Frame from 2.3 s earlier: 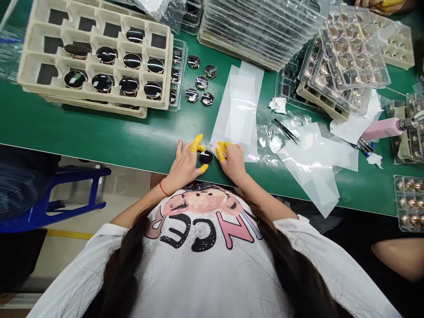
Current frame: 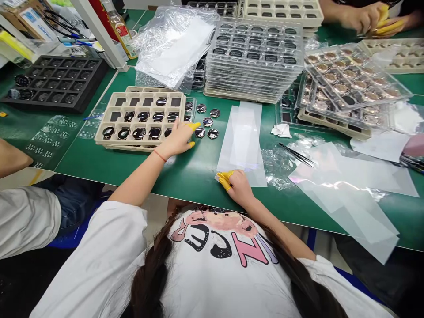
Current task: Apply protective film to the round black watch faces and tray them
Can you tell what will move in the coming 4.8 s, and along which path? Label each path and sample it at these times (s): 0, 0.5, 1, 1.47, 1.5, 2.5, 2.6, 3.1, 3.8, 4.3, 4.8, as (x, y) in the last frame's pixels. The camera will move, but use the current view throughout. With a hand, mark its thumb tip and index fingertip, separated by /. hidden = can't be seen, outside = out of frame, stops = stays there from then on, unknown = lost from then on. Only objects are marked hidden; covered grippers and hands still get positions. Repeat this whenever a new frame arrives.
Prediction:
round black watch face: (199, 133) (207, 146) (214, 182) stops
small white card with yellow edge: (219, 178) (225, 173) (222, 182) (227, 176) (228, 176) (223, 170) (222, 178) (220, 171) (221, 188) (222, 189) (224, 192)
left hand: (191, 141)/(198, 126) (202, 154)/(209, 138) (212, 188)/(213, 169) (213, 187)/(214, 171) (213, 187)/(213, 171) (213, 188)/(211, 164) (213, 188)/(211, 163) (214, 188)/(213, 162) (214, 186)/(219, 176) stops
right hand: (219, 179)/(225, 185) (226, 175)/(230, 181) (221, 181)/(223, 183) (225, 173)/(231, 180) (226, 172)/(231, 179) (219, 170)/(221, 174) (217, 174)/(220, 177) (216, 169)/(216, 172) (220, 190)/(213, 190) (221, 190)/(215, 187) (225, 193)/(219, 192)

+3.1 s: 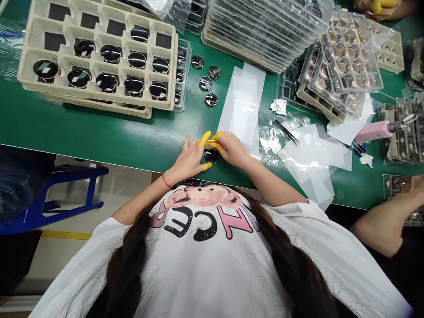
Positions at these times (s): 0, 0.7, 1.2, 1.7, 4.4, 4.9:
round black watch face: (211, 155) (212, 158) (212, 158) (213, 156) (26, 23) (35, 34)
small white card with yellow edge: (211, 145) (211, 162) (213, 164) (214, 166) (221, 145) (221, 145)
left hand: (209, 163)/(211, 134) (210, 161)/(215, 150) (209, 163)/(215, 150) (210, 163)/(214, 150) (38, 43)/outside (41, 39)/(11, 4)
right hand: (214, 143)/(212, 146) (216, 165)/(207, 165) (218, 165)/(211, 162) (221, 168)/(214, 167) unknown

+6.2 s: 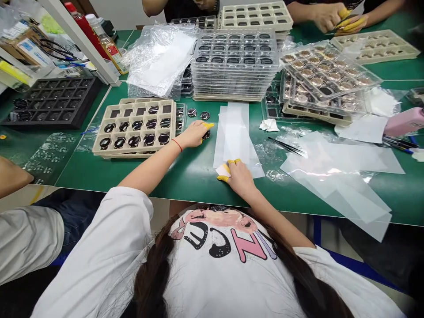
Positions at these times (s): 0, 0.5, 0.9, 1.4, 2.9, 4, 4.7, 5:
round black watch face: (206, 134) (212, 178) (216, 178) (217, 179) stops
small white card with yellow edge: (223, 170) (233, 172) (224, 179) (222, 171) (220, 169) (222, 172) (226, 182) (220, 190)
left hand: (199, 138)/(211, 128) (210, 179)/(213, 159) (213, 185)/(210, 164) (213, 184)/(210, 163) (213, 184)/(211, 165) (216, 183)/(214, 169) (216, 184)/(216, 170) (213, 184)/(215, 171)
right hand: (220, 177)/(226, 165) (231, 170)/(231, 168) (220, 178)/(220, 177) (219, 167)/(220, 170) (216, 166)/(216, 169) (219, 172)/(215, 171) (222, 180)/(216, 178) (218, 186)/(214, 186)

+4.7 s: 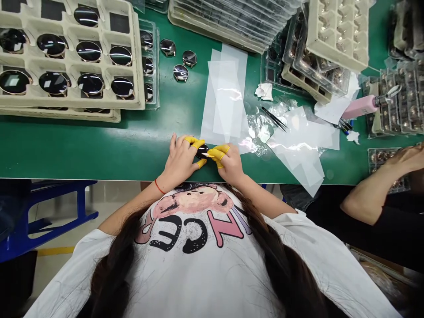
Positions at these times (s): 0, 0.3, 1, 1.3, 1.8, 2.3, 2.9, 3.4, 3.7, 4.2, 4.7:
small white card with yellow edge: (207, 155) (202, 162) (202, 156) (203, 163) (208, 155) (207, 155) (203, 156) (205, 157) (203, 144) (202, 146) (220, 135)
right hand: (211, 156)/(204, 153) (205, 162)/(199, 161) (208, 156)/(200, 157) (210, 164)/(203, 162) (213, 157)/(204, 157) (212, 157)/(209, 155) (206, 154)/(208, 158) (209, 154)/(206, 157) (209, 145)/(205, 148) (207, 147)/(204, 149) (221, 136)/(226, 141)

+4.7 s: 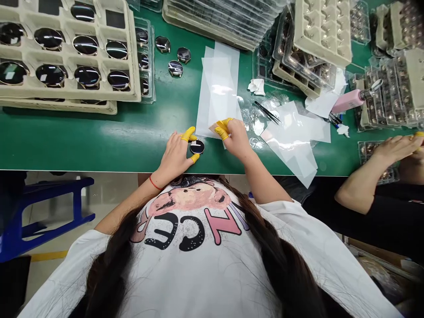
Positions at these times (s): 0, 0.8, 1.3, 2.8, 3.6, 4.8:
round black watch face: (197, 147) (215, 118) (215, 114) (215, 117) stops
small white card with yellow edge: (215, 129) hidden hidden (230, 121) stops
left hand: (195, 154)/(194, 130) (220, 104)/(221, 96) (214, 105)/(214, 102) (217, 118)/(221, 111) stops
right hand: (216, 129)/(221, 134) (214, 122)/(215, 132) (214, 110)/(213, 125) (219, 113)/(210, 126) (217, 112)/(207, 126) (215, 114)/(205, 128)

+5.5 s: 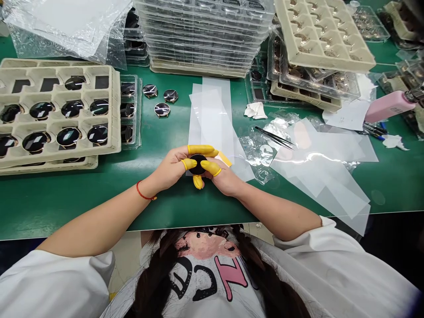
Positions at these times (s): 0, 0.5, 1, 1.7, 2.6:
left hand: (202, 163)/(215, 151) (201, 163)/(214, 150) (200, 160)/(213, 151) (201, 162)/(211, 148) (206, 150)/(210, 152)

